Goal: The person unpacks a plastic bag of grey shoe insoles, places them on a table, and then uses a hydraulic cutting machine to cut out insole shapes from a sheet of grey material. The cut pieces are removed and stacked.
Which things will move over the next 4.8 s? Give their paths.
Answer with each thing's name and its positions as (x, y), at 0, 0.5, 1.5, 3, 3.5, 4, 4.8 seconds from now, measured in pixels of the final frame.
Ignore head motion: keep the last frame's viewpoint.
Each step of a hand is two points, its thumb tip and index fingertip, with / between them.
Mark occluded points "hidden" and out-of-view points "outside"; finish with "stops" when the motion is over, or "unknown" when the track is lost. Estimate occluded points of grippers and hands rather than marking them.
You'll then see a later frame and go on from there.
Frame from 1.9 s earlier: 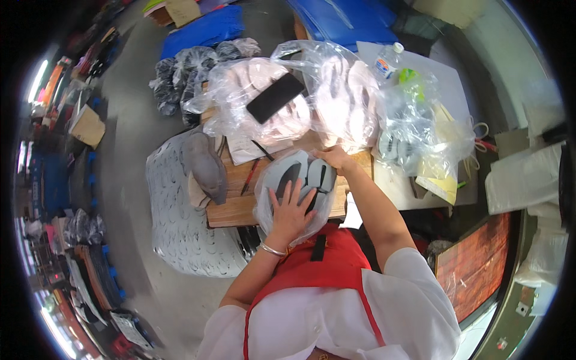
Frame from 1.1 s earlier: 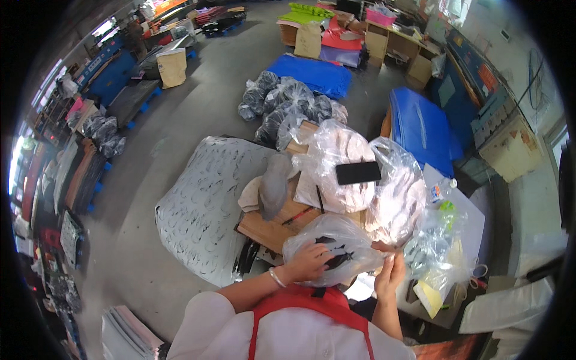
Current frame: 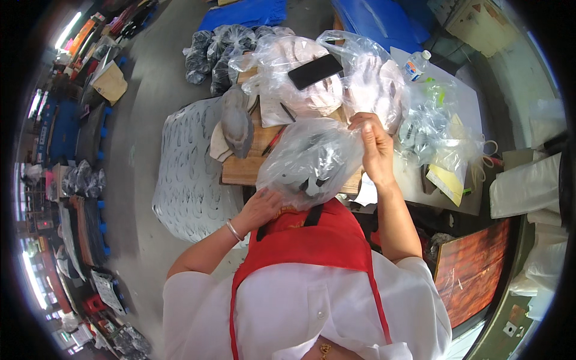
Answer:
clear plastic bag of grey and black insole pieces: (311, 162) (310, 162) (330, 151) (321, 156) (318, 155) (315, 152) (289, 151)
clear plastic bag of grey insole pieces: (423, 124) (423, 124) (423, 124) (423, 124) (422, 127) (439, 126) (351, 159)
left hand: (277, 210)/(282, 203) (278, 191)/(281, 191) (326, 171)/(327, 149) (319, 150)/(324, 149) (319, 153)/(320, 153) (297, 142)/(295, 145) (285, 145)/(289, 143)
right hand: (365, 124)/(352, 129) (378, 117)/(358, 122) (258, 216)/(284, 195) (437, 156)/(447, 167) (390, 110)/(400, 100) (457, 116)/(454, 110) (405, 151)/(394, 144)

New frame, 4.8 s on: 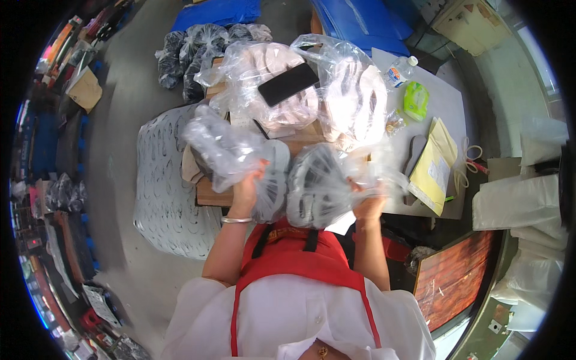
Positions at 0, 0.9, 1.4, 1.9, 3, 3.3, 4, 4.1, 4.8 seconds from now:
clear plastic bag of grey and black insole pieces: (259, 175) (271, 182) (258, 186) (262, 178) (255, 180) (252, 176) (259, 168) (261, 171) (267, 169)
clear plastic bag of grey insole pieces: (324, 184) (325, 181) (321, 196) (320, 187) (324, 186) (322, 180) (325, 187) (319, 183) (324, 170)
left hand: (255, 169)/(259, 167) (292, 177)/(290, 165) (264, 161)/(267, 152) (282, 180)/(285, 166) (262, 168)/(266, 156) (278, 178)/(279, 167) (309, 189)/(318, 174) (313, 176)/(320, 167) (285, 188)/(282, 176)
right hand: (383, 173)/(371, 164) (307, 205)/(330, 175) (356, 193)/(356, 186) (312, 226)/(299, 213) (327, 198)/(327, 180) (285, 185)/(293, 161) (300, 171)/(299, 162) (304, 173)/(301, 161) (297, 162)/(297, 157)

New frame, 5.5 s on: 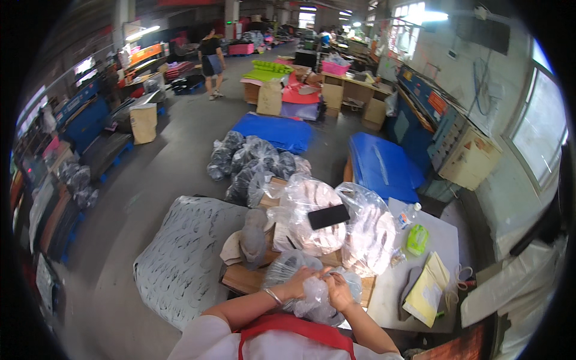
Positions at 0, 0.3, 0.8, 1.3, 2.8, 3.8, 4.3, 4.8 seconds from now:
clear plastic bag of grey and black insole pieces: (288, 275) (288, 272) (288, 275) (292, 284) (288, 276) (288, 280) (300, 276) (300, 276)
left hand: (317, 294)/(326, 274) (312, 280)/(311, 278) (320, 275)/(321, 262) (304, 262)/(303, 261) (310, 287)/(314, 277) (319, 287)/(320, 281) (291, 258)/(294, 257) (368, 312)/(371, 308)
right hand: (325, 289)/(323, 276) (322, 290)/(321, 270) (313, 288)/(320, 269) (317, 310)/(318, 303) (315, 293)/(317, 277) (324, 286)/(331, 284) (340, 324)/(345, 321) (372, 330)/(377, 328)

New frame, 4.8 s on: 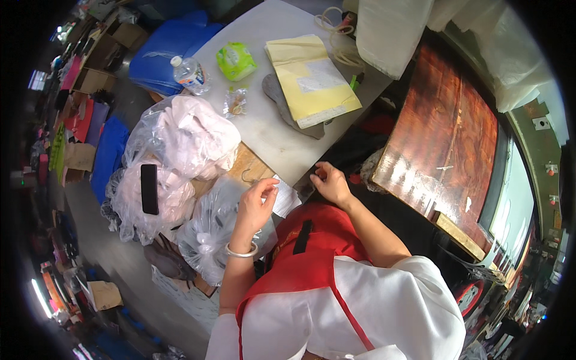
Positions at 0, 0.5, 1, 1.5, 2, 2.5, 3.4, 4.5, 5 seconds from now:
handwritten paper slip on a metal hook: (284, 198) (277, 199) (266, 149) stops
left hand: (273, 191)/(272, 183) (259, 187)/(256, 186) (239, 130)/(242, 119) (253, 161)/(252, 155) (292, 136)/(289, 123) (294, 89)/(289, 93) (270, 61)/(266, 59) (300, 75)/(300, 73) (300, 75)/(300, 75)
right hand: (312, 178)/(316, 168) (313, 190)/(314, 184) (310, 165)/(312, 159) (302, 167)/(303, 160) (311, 161)/(311, 156) (310, 182)/(311, 175) (298, 93)/(305, 79) (286, 96)/(291, 89) (288, 96)/(291, 89)

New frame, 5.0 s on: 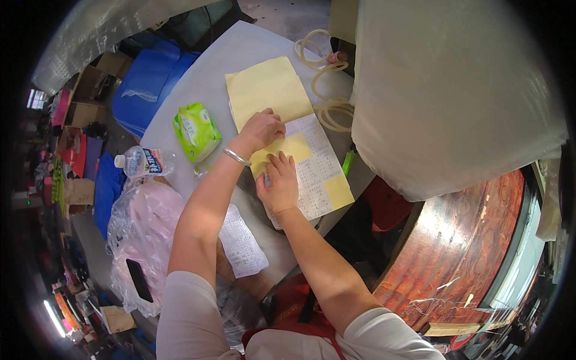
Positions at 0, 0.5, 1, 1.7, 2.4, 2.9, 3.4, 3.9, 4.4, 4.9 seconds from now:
clear plastic bag of grey and black insole pieces: (199, 325) (199, 325) (199, 325) (199, 325) (199, 325) (199, 325) (199, 325) (212, 332) (219, 283) (243, 343)
clear plastic bag of grey insole pieces: (238, 306) (238, 306) (238, 306) (238, 306) (238, 306) (238, 306) (220, 299) (231, 308) (190, 259) (218, 334)
yellow booklet of label sheets: (288, 137) (289, 139) (290, 141) (285, 144) (284, 144) (286, 139) (255, 217) (255, 217) hidden hidden
small white label sticker: (292, 128) (292, 127) (289, 125) (276, 107) (217, 179) (233, 319) (249, 332) hidden hidden hidden
left hand: (280, 135)/(280, 135) (282, 137)/(280, 136) (281, 124)/(279, 121) (264, 109)/(265, 110) (222, 199)/(219, 195) (251, 332)/(242, 332) (258, 339)/(250, 336) outside/(266, 357) (300, 358)/(302, 356) outside
right hand: (264, 174)/(267, 164) (263, 175)/(267, 164) (264, 175)/(268, 165) (268, 174)/(270, 166) (273, 166)/(277, 162) (282, 151)/(290, 142) (230, 313)/(212, 303) (223, 308)/(199, 306) (203, 268)/(201, 259) (221, 339)/(217, 331)

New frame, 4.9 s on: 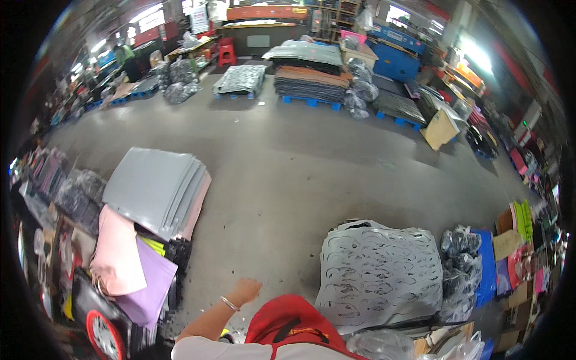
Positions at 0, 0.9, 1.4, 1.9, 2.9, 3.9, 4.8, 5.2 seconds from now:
clear plastic bag of grey and black insole pieces: (371, 345) (350, 237) (368, 227) (382, 229) (403, 232) (447, 254) (476, 284) (470, 262)
clear plastic bag of grey insole pieces: (398, 347) (368, 242) (380, 241) (388, 238) (401, 233) (447, 257) (480, 297) (475, 278)
left hand: (256, 292)/(258, 290) (239, 208)/(238, 208) (321, 139)/(321, 139) (363, 159)/(361, 162) (442, 181)/(440, 182) (466, 209)/(464, 209) (470, 205)/(468, 207) (466, 213)/(464, 215)
right hand: (395, 343)/(399, 347) (355, 254)/(359, 263) (363, 246)/(359, 258) (393, 237)/(390, 247) (403, 215)/(394, 218) (450, 241)/(445, 244) (475, 284)/(473, 286) (472, 270)/(470, 272)

